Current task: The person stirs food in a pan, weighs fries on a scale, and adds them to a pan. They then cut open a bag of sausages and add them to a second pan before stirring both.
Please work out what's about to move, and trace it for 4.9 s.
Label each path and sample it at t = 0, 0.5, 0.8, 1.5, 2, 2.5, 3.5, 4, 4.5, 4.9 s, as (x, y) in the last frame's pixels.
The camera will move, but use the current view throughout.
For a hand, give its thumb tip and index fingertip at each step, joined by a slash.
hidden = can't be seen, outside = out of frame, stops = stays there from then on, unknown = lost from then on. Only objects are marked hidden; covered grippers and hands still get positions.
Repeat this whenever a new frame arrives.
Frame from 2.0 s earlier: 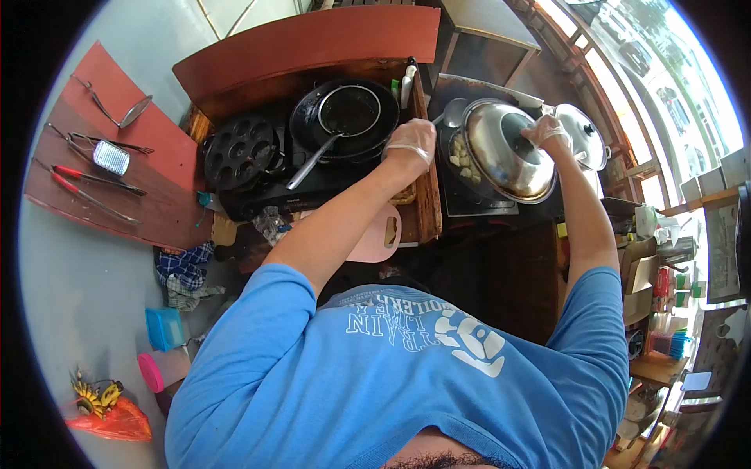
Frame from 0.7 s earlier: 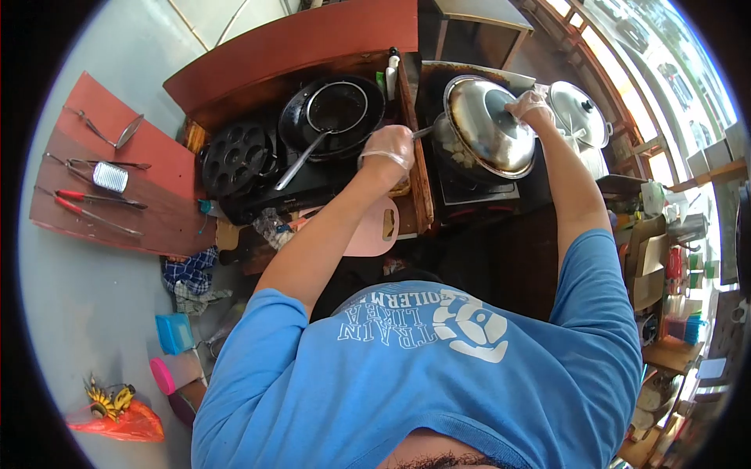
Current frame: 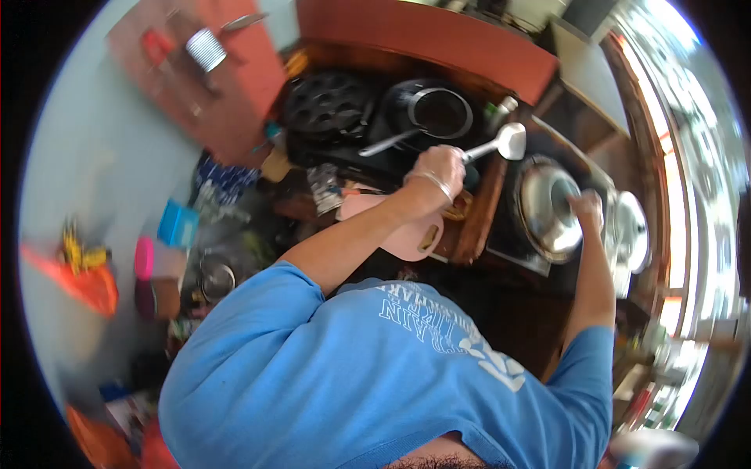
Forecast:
metal spatula with pink handle: (487, 148) (401, 117) (404, 125) stops
left hand: (455, 163)/(451, 165) (386, 118)/(379, 123) (385, 122)/(377, 123) (335, 121)/(330, 109) (303, 274)/(299, 272) (324, 240)/(322, 239) (186, 246)/(183, 247) unknown
right hand: (569, 194)/(580, 195) (564, 191)/(575, 195) (565, 194)/(573, 200) (512, 281)/(515, 286) (505, 273)/(510, 281) (498, 282)/(502, 289) (328, 220)/(330, 228) (316, 246)/(323, 250) (336, 247)/(346, 251) (321, 252)/(333, 251)

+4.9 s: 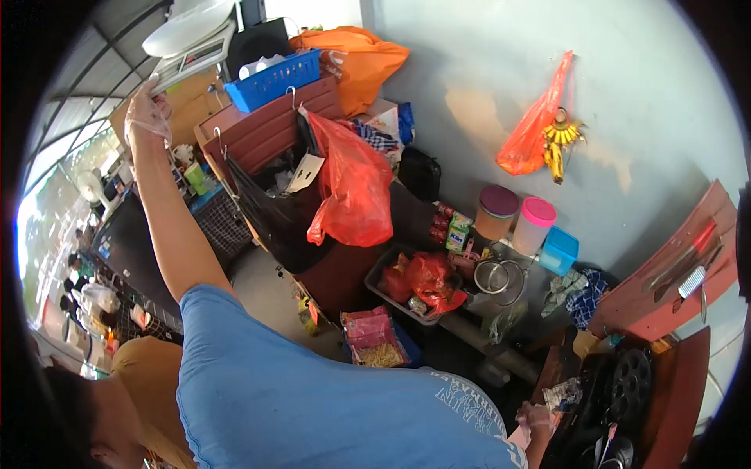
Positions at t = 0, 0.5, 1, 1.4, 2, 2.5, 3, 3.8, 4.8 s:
white kitchen scale with clear bowl: (191, 42) (583, 259) (529, 450) (516, 458) (515, 455) (515, 455) (515, 455) hidden hidden
pink bag of frozen fries: (372, 338) (372, 338) (374, 334) (375, 331) (377, 326) (367, 342) (386, 321) (549, 412) (551, 446)
left hand: (154, 72)/(156, 83) (540, 247)/(541, 249) (521, 429)/(514, 429) (509, 416)/(510, 414) (434, 343)/(434, 338) (377, 327)/(371, 302) (405, 339)/(401, 331) (603, 416)/(594, 426) outside
right hand: (523, 399)/(520, 409) (543, 395)/(545, 379) (500, 446)/(497, 449) (499, 453)/(493, 459) (497, 447)/(495, 446) (479, 457)/(476, 459) (478, 443)/(472, 443) outside/(571, 455) outside

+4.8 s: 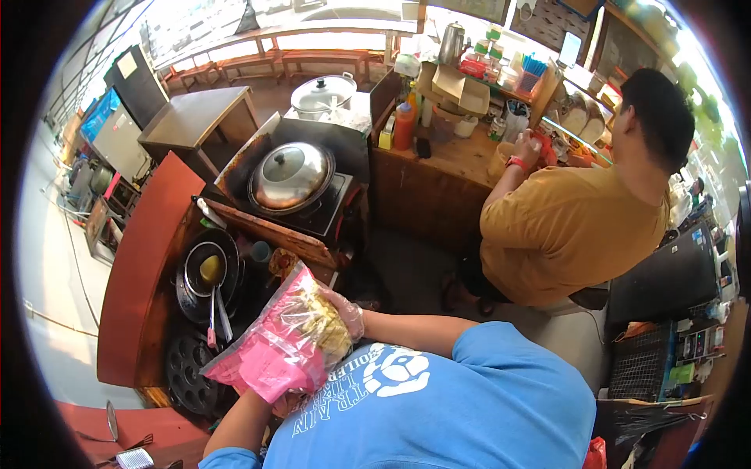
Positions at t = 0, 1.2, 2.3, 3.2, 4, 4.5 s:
pink bag of frozen fries: (285, 340) (274, 294) (276, 296) (282, 291) (352, 250) (361, 244)
handful of fries: hidden hidden (240, 284) (237, 268) (288, 311) (296, 311)
left hand: (292, 312)/(293, 302) (256, 284)/(252, 271) (248, 296)/(241, 285) (249, 280)/(236, 265) (290, 313)/(284, 307) (295, 313)/(283, 302)
right hand: (318, 287)/(295, 302) (324, 249)/(297, 267) (327, 253)/(300, 270) (328, 250)/(302, 265) (403, 233)/(376, 238) (415, 230)/(390, 234)

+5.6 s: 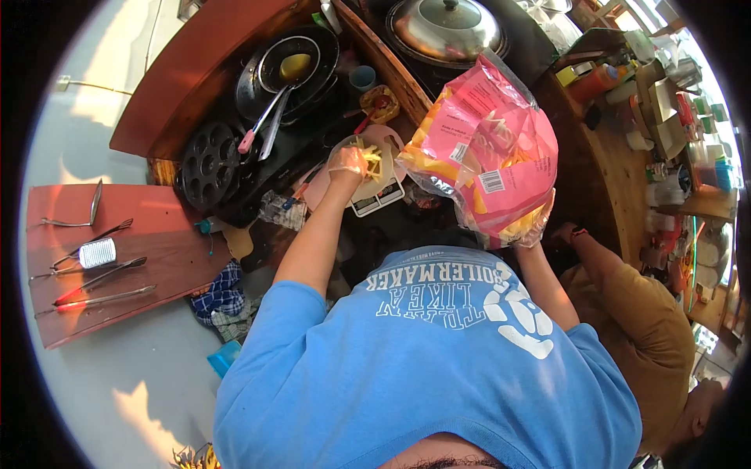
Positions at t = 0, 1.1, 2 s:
pink bag of frozen fries: (487, 152) (456, 142) (453, 146)
handful of fries: (368, 162) (393, 202) (393, 202)
left hand: (364, 156)/(359, 153) (419, 114)/(410, 84) (461, 149)/(470, 120)
right hand: (553, 188)/(530, 170) (525, 167)/(493, 153) (516, 163)/(484, 146)

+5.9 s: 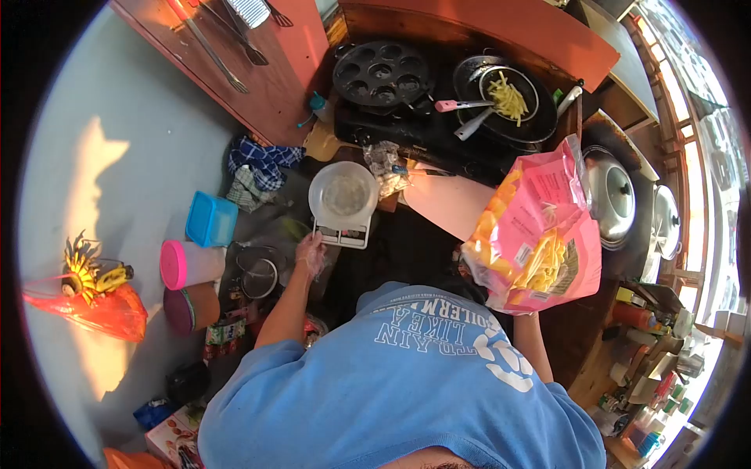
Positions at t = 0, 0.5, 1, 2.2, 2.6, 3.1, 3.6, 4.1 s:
white kitchen scale with clear bowl: (344, 205) (335, 170) hidden (333, 172) stops
pink bag of frozen fries: hidden hidden (362, 182) (243, 370) (272, 363) (262, 374) (282, 360) (265, 376)
left hand: (320, 229)/(321, 228) (313, 193)/(316, 193) (381, 268)/(344, 222) (268, 377)/(273, 377) (299, 358)/(298, 360) (287, 340)/(289, 343) (291, 349)/(289, 357) (269, 386)/(272, 381)

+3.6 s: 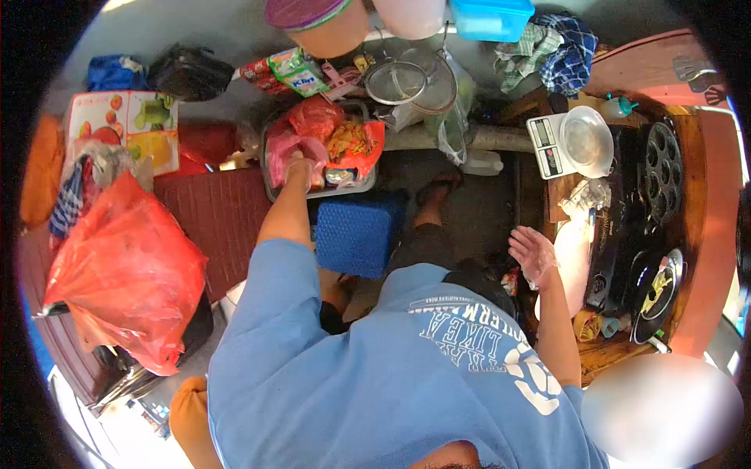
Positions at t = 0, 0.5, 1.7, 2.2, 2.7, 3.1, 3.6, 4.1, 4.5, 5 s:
pink bag of frozen fries: (293, 155) (275, 163) (460, 232) (465, 236) (463, 231) (462, 228) (466, 227) (464, 224) stops
small red plastic bag of food packets: (316, 120) (316, 120) (302, 137) (304, 131) (299, 127) (301, 129) (304, 131) (311, 135) (310, 135) (299, 130)
left hand: (314, 159)/(301, 161) (266, 177)/(275, 176) (303, 190)/(301, 192) (292, 152)/(287, 156) (313, 127)/(307, 128) (318, 150)/(314, 153) (278, 150)/(274, 152) (315, 144)/(309, 140) (311, 163)/(302, 155) (272, 169)/(270, 163)
right hand: (532, 227)/(521, 225) (417, 239)/(422, 211) (452, 238)/(460, 224) (460, 240)/(469, 223) (457, 240)/(466, 219) (455, 233)/(465, 216) (460, 236)/(470, 215) (456, 230)/(470, 213) (455, 226)/(467, 207) (456, 222)/(470, 206)

